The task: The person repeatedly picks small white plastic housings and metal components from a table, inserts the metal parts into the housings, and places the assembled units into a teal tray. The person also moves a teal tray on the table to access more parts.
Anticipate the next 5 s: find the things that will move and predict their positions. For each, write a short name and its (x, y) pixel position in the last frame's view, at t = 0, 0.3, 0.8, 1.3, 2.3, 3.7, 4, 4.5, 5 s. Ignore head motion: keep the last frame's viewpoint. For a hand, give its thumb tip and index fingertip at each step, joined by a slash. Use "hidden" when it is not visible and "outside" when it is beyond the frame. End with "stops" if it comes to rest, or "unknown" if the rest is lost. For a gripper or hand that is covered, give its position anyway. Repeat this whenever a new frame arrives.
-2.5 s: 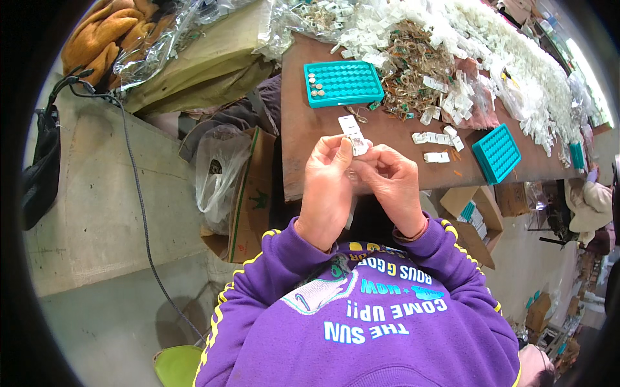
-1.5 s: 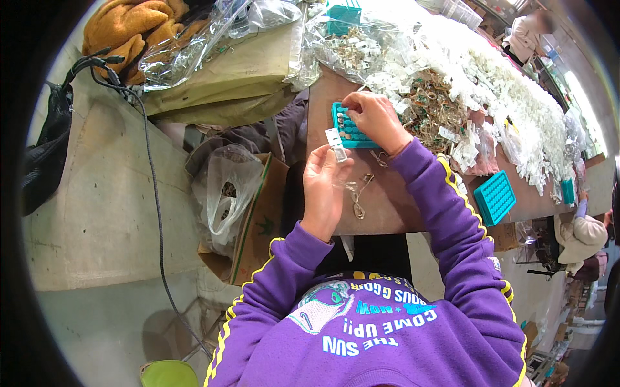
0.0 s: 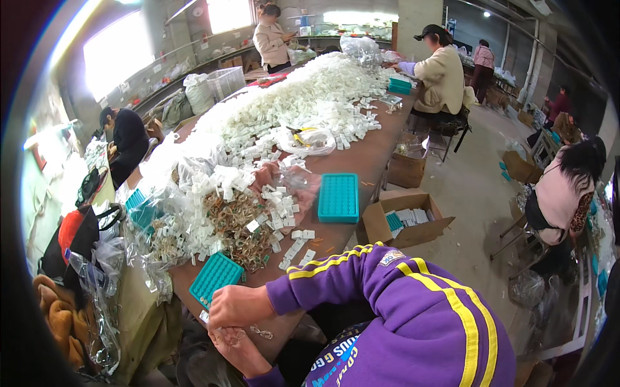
white plastic battery housing: (206, 317) (209, 320) (208, 320) (209, 320) (219, 323) (229, 324) (232, 319) (238, 311) (238, 314)
coiled LED wire string: (230, 337) (229, 336) (228, 336) (229, 332) (231, 339) (242, 342) (242, 343) (258, 324) (260, 328)
left hand: (211, 327)/(211, 319) (209, 327)/(210, 319) (208, 326)/(212, 320) (207, 326)/(213, 317) (215, 327)/(212, 319) (220, 325)/(221, 312) (223, 326)/(224, 314) (232, 318)/(233, 306) (232, 320)/(229, 311)
right hand: (220, 322)/(209, 323) (201, 292)/(202, 291) (198, 299)/(199, 296) (202, 302)/(204, 300) (220, 318)/(214, 318) (229, 325)/(226, 318) (237, 330)/(233, 321) (248, 308)/(234, 302) (285, 232)/(279, 229)

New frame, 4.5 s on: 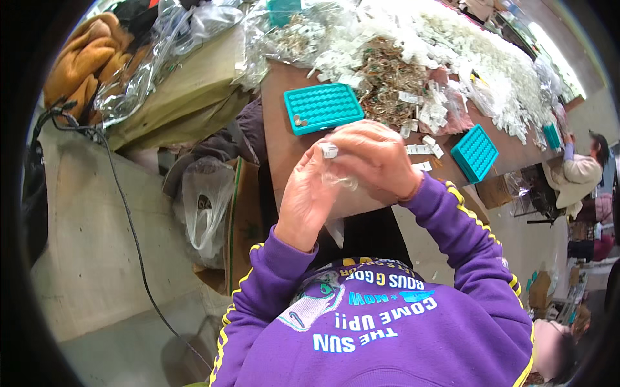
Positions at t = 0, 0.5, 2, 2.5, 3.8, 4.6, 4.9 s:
white plastic battery housing: (328, 150) (320, 152) (320, 165) (331, 153) (351, 155) stops
coiled LED wire string: (332, 178) (328, 183) (321, 197) (339, 184) (349, 186) (344, 182) (344, 184)
small clear plastic tab: hidden hidden hidden (458, 98) (357, 143) (358, 107) (349, 94)
left hand: (313, 150)/(324, 141) (310, 153)/(313, 142) (307, 163)/(312, 154) (318, 151)/(322, 141) (337, 153)/(341, 146) stops
right hand: (342, 156)/(339, 139) (433, 130)/(426, 122) (481, 134)/(475, 130) (460, 104)/(457, 101) (359, 143)/(359, 140) (361, 108)/(365, 109) (351, 93)/(355, 96)

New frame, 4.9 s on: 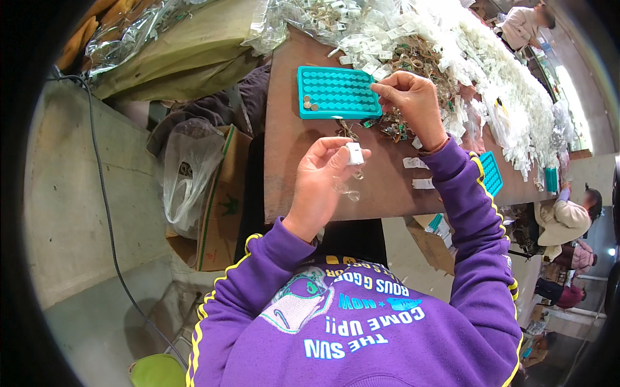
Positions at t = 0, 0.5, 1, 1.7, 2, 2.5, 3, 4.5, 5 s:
small clear plastic tab: (371, 86) (367, 89) (373, 139) (369, 152) (368, 154) (365, 155) hidden hidden hidden
left hand: (342, 148)/(348, 141) (341, 147)/(347, 142) (338, 147)/(345, 140) (347, 150)/(355, 143) (347, 152)/(357, 145) (348, 151)/(356, 145) (349, 151)/(357, 147) (361, 64)/(355, 54) (357, 44)/(358, 40)
right hand: (374, 86)/(377, 90) (371, 82)/(371, 86) (382, 144)/(380, 135) (374, 152)/(373, 150) (371, 154)/(374, 152) (367, 156)/(371, 152) (372, 158)/(376, 154) (403, 178)/(401, 173) (382, 167)/(384, 160)

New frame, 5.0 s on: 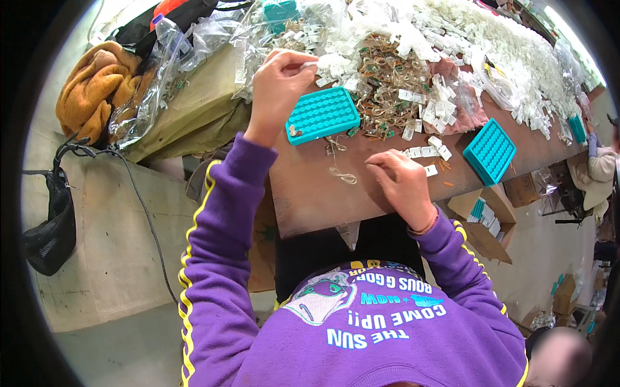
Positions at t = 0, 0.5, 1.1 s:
white plastic battery housing: (310, 65) (288, 172) (312, 169)
coiled LED wire string: (341, 172) (346, 178) (351, 184)
left hand: (312, 69)/(313, 65) (283, 170)/(286, 159) (319, 171)/(322, 162)
right hand: (373, 168)/(373, 161) (336, 161)/(347, 162) (344, 167)/(348, 162)

